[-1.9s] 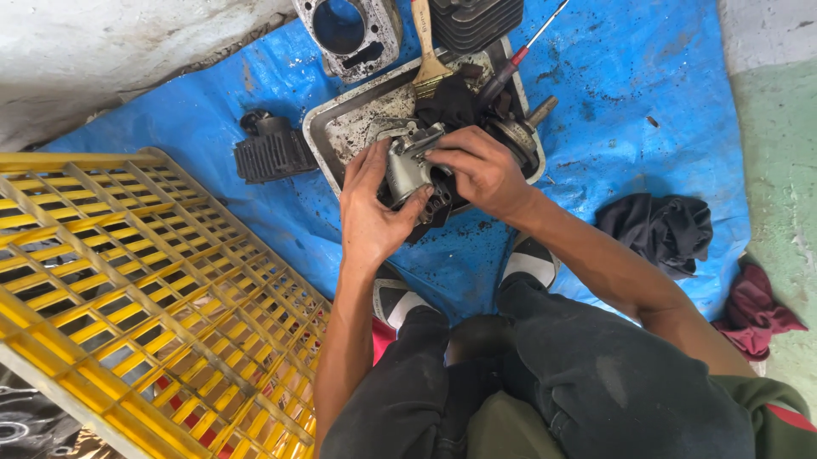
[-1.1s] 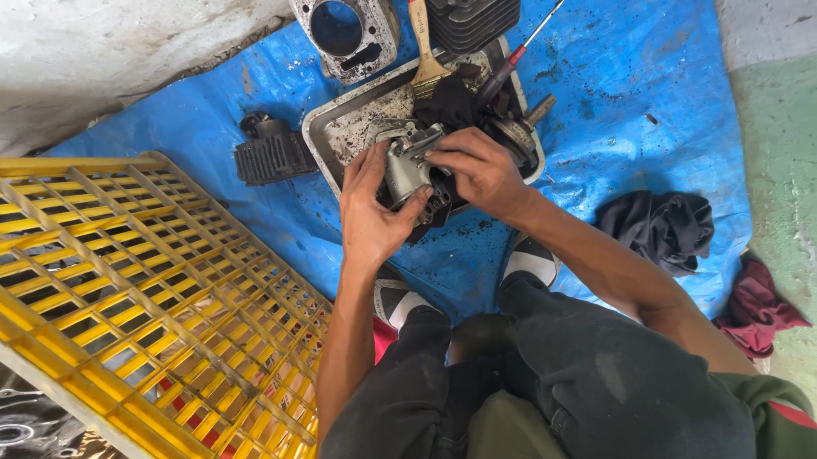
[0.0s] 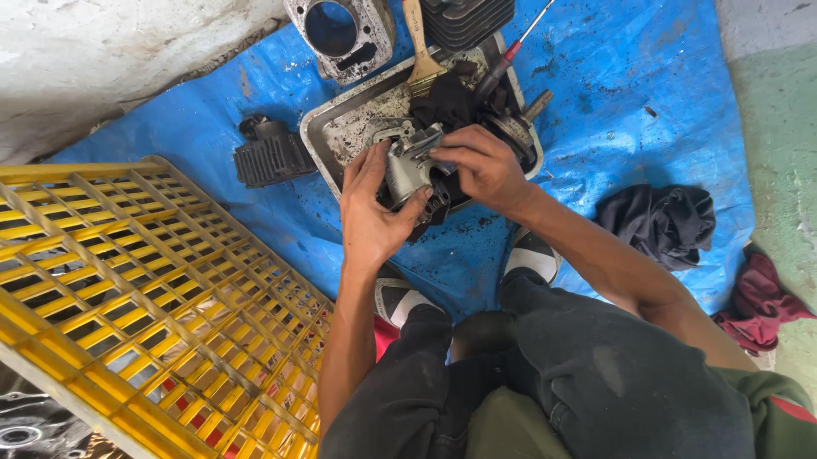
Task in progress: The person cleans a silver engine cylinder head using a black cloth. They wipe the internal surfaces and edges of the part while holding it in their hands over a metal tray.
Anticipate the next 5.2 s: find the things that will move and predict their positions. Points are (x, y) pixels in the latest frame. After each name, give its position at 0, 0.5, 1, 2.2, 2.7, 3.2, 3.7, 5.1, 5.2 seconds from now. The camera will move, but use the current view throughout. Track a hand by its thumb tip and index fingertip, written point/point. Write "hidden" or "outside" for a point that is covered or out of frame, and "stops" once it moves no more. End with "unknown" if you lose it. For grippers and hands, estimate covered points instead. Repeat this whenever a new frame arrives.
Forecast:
left hand: (424, 193)/(384, 141) (428, 194)/(386, 139) (429, 196)/(389, 140) (428, 201)/(392, 143) (432, 200)/(396, 142) (436, 201)/(398, 142) (435, 203)/(400, 143) (422, 217)/(395, 162) (424, 215)/(398, 161)
right hand: (459, 159)/(437, 152) (449, 166)/(424, 161) (465, 143)/(459, 127) (431, 167)/(417, 146) (441, 175)/(419, 157) (445, 175)/(420, 160) (453, 183)/(430, 174) (452, 172)/(440, 164) (460, 171)/(440, 161)

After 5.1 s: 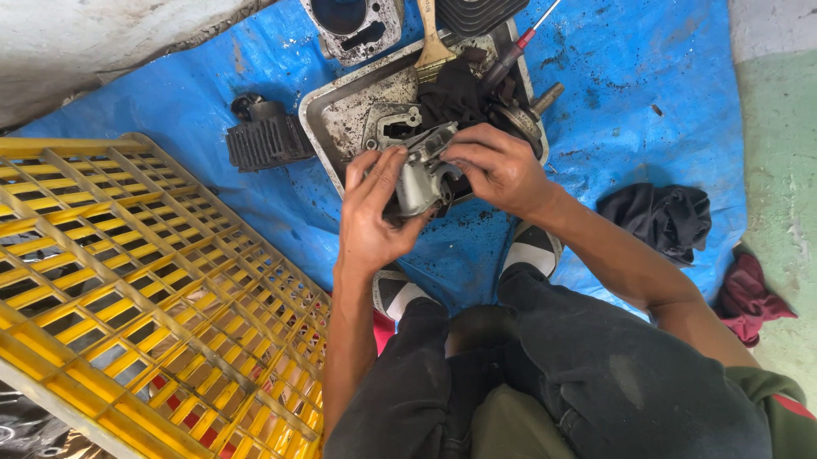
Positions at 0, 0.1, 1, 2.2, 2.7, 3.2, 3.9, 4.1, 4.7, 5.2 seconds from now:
silver engine cylinder head: (421, 173) (424, 173) (428, 166) (438, 152) (436, 152) stops
left hand: (428, 209)/(403, 150) (429, 207)/(407, 149) (435, 198)/(405, 140) (456, 188)/(416, 128) (452, 184)/(414, 130) (446, 181)/(409, 130) (448, 178)/(402, 128) stops
right hand: (459, 162)/(448, 154) (468, 162)/(450, 151) (480, 147)/(459, 135) (449, 144)/(455, 142) (448, 140)/(454, 132) (444, 147)/(449, 140) (469, 123)/(462, 110) (463, 144)/(447, 128) (470, 154)/(440, 143) (467, 151)/(441, 140)

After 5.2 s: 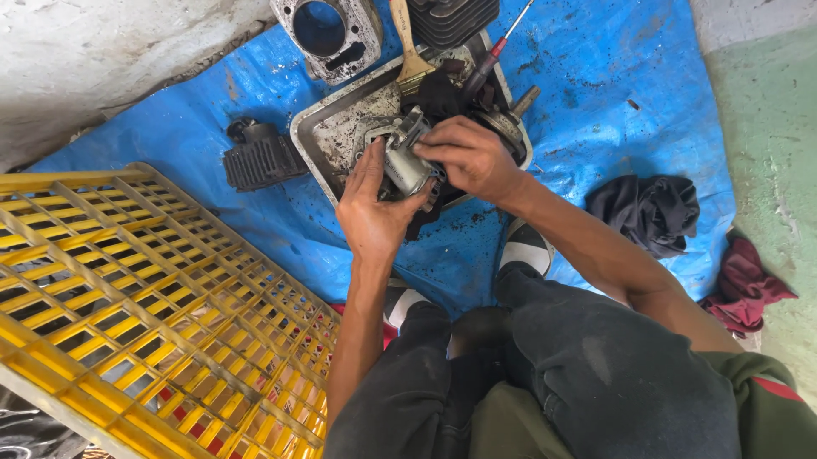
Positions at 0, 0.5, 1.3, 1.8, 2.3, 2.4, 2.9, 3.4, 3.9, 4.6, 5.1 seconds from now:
right hand: (445, 157)/(417, 149) (443, 154)/(418, 148) (456, 140)/(431, 128) (417, 156)/(413, 140) (412, 152)/(415, 140) (408, 149)/(413, 140) (412, 151)/(415, 139) (415, 155)/(416, 142) (407, 146)/(409, 134) (428, 158)/(410, 146) (437, 158)/(417, 147)

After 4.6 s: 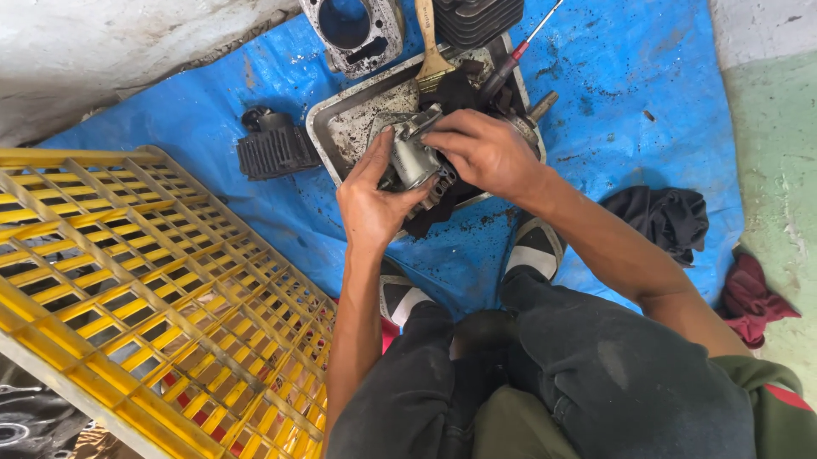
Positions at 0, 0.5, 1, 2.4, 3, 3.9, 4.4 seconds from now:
left hand: (432, 181)/(388, 126) (431, 182)/(388, 129) (430, 182)/(386, 126) (423, 194)/(392, 135) (423, 198)/(392, 137) (426, 195)/(393, 136) (428, 190)/(393, 134)
right hand: (445, 152)/(428, 139) (454, 153)/(434, 140) (457, 147)/(434, 137) (472, 156)/(465, 140) (477, 159)/(477, 149) (469, 158)/(446, 147) (454, 164)/(431, 154)

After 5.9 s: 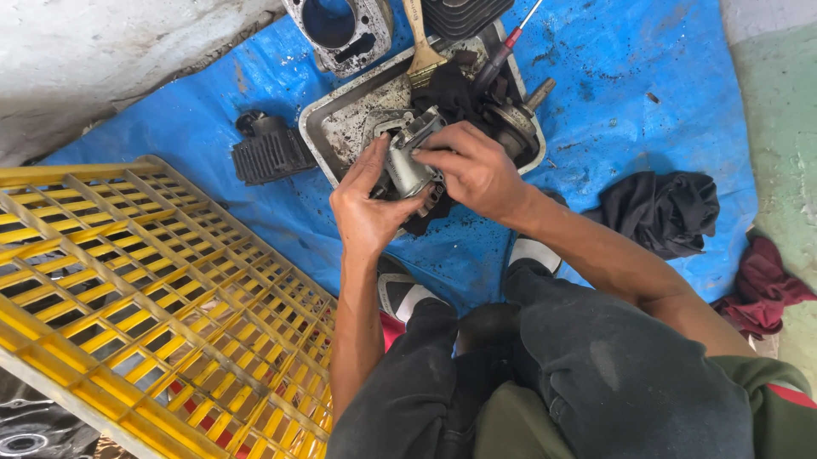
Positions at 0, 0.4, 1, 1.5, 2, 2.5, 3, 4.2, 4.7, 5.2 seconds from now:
right hand: (444, 164)/(419, 154) (446, 160)/(423, 149) (447, 157)/(424, 148) (439, 158)/(425, 141) (433, 158)/(424, 143) (433, 163)/(424, 150) (477, 133)/(477, 124) (460, 147)/(435, 133) (447, 149)/(433, 123) (447, 145)/(436, 119)

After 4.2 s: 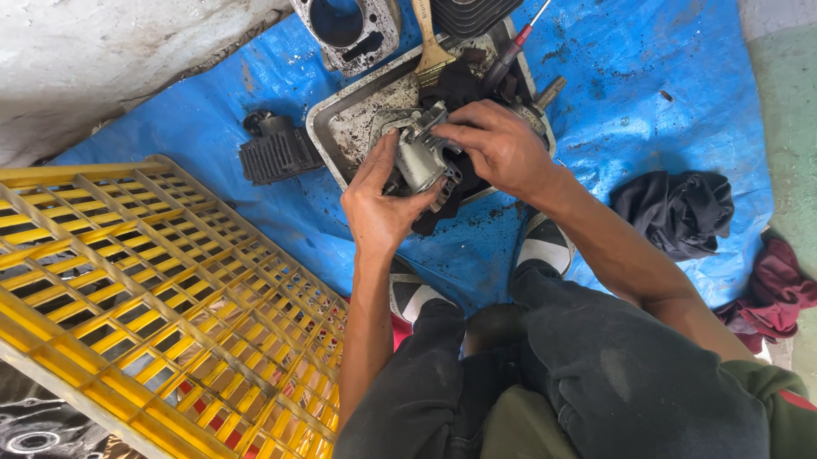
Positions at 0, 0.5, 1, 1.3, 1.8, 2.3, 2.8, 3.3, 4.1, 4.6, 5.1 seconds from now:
right hand: (463, 144)/(437, 130) (449, 147)/(435, 120) (450, 142)/(438, 116) (445, 151)/(432, 128) (448, 149)/(435, 126) (453, 149)/(439, 129) (446, 152)/(438, 130) (450, 151)/(442, 131) (453, 148)/(443, 132) (454, 145)/(444, 130) (462, 130)/(457, 116)

